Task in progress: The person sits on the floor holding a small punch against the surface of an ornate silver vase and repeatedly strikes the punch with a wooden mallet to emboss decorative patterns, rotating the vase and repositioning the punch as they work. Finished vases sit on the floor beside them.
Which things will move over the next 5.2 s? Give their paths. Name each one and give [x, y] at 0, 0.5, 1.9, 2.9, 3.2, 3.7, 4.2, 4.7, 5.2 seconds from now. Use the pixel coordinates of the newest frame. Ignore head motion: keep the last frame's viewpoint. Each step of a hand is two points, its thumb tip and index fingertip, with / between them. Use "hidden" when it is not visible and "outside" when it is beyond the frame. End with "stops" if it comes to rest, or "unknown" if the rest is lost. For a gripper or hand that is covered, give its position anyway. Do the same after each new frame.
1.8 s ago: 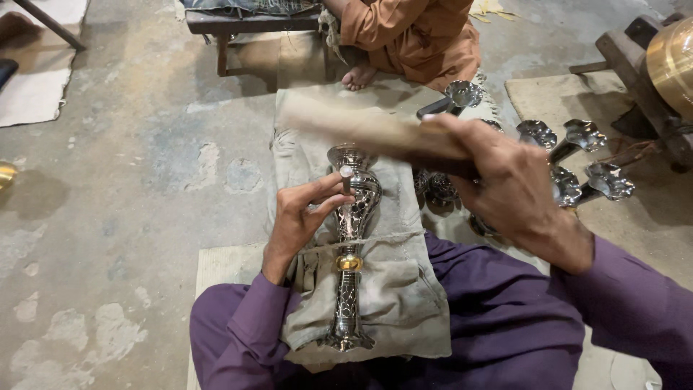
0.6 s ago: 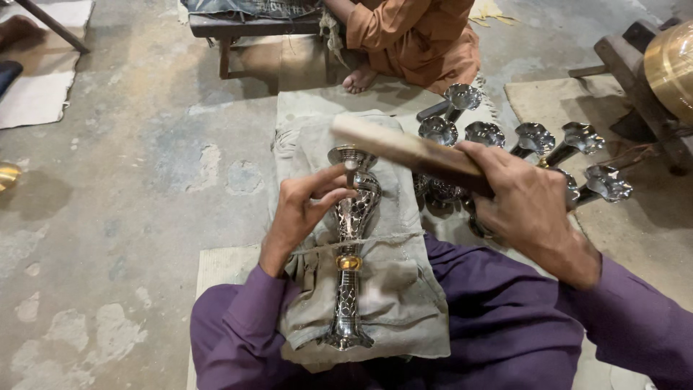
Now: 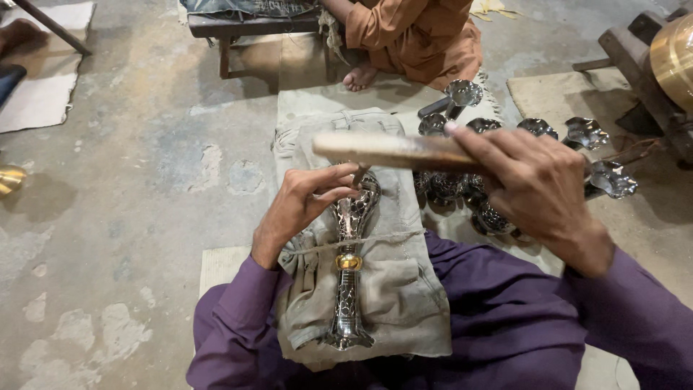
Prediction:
wooden mallet stick: [433, 155] [431, 146] [427, 150] [437, 152] [457, 133] [467, 146] [457, 176] [460, 158] [494, 135]
small metal punch: [356, 180] [359, 174] [358, 173] [363, 176] [365, 175] [366, 176] [367, 174] [374, 168] [369, 167]
left hand: [351, 192]/[356, 162] [351, 190]/[357, 158] [356, 190]/[354, 160] [356, 192]/[360, 163] [356, 193]/[361, 161] [357, 192]/[364, 163] [356, 191]/[365, 162] [362, 186]/[376, 154] [360, 185]/[370, 153]
right hand: [476, 163]/[457, 129] [470, 153]/[448, 122] [466, 169]/[453, 118] [479, 173]/[474, 132] [480, 177]/[478, 133] [481, 181]/[484, 142] [485, 201]/[491, 155] [481, 208]/[486, 155] [494, 191]/[500, 138]

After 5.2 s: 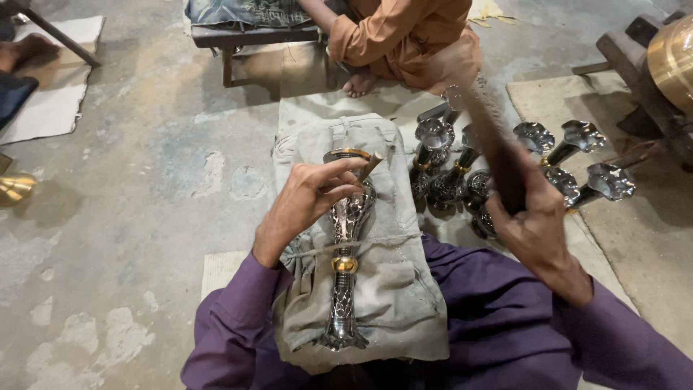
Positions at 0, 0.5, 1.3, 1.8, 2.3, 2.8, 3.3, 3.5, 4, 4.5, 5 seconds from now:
wooden mallet stick: [489, 139] [443, 191] [449, 158] [454, 155] [471, 143] [475, 144] [458, 175] [470, 164] [449, 174] [475, 139] [464, 144]
small metal punch: [366, 171] [362, 170] [362, 172] [364, 172] [366, 173] [368, 174] [372, 172] [373, 171] [371, 169] [371, 161] [371, 157]
right hand: [491, 195]/[495, 141] [476, 222]/[457, 179] [487, 183]/[476, 139] [487, 184]/[481, 138] [486, 189]/[486, 141] [489, 196]/[486, 147] [486, 202]/[490, 155] [488, 203]/[495, 155] [483, 211]/[475, 166] [486, 199]/[482, 145] [483, 185]/[481, 131]

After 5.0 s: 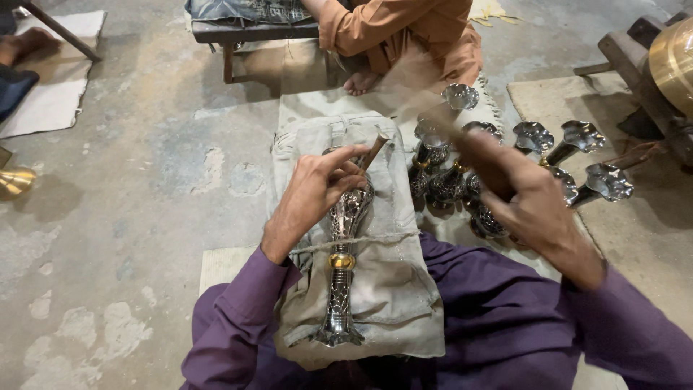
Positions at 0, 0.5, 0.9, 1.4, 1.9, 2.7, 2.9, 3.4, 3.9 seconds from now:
wooden mallet stick: [463, 143] [449, 168] [458, 167] [458, 143] [453, 141] [466, 133] [471, 124] [469, 128] [466, 147]
small metal punch: [370, 155] [358, 159] [355, 160] [355, 162] [358, 163] [360, 164] [362, 163] stops
left hand: [361, 179]/[367, 149] [361, 181]/[357, 149] [355, 178]/[350, 149] [358, 180]/[350, 151] [357, 181]/[352, 154] [356, 182]/[355, 153] [358, 184]/[357, 154] [356, 183]/[358, 151] [358, 181]/[360, 149]
right hand: [483, 184]/[481, 129] [484, 202]/[467, 156] [484, 179]/[465, 148] [490, 157]/[474, 122] [489, 170]/[479, 128] [491, 176]/[488, 129] [492, 173]/[489, 126] [492, 180]/[493, 131] [493, 182]/[489, 129]

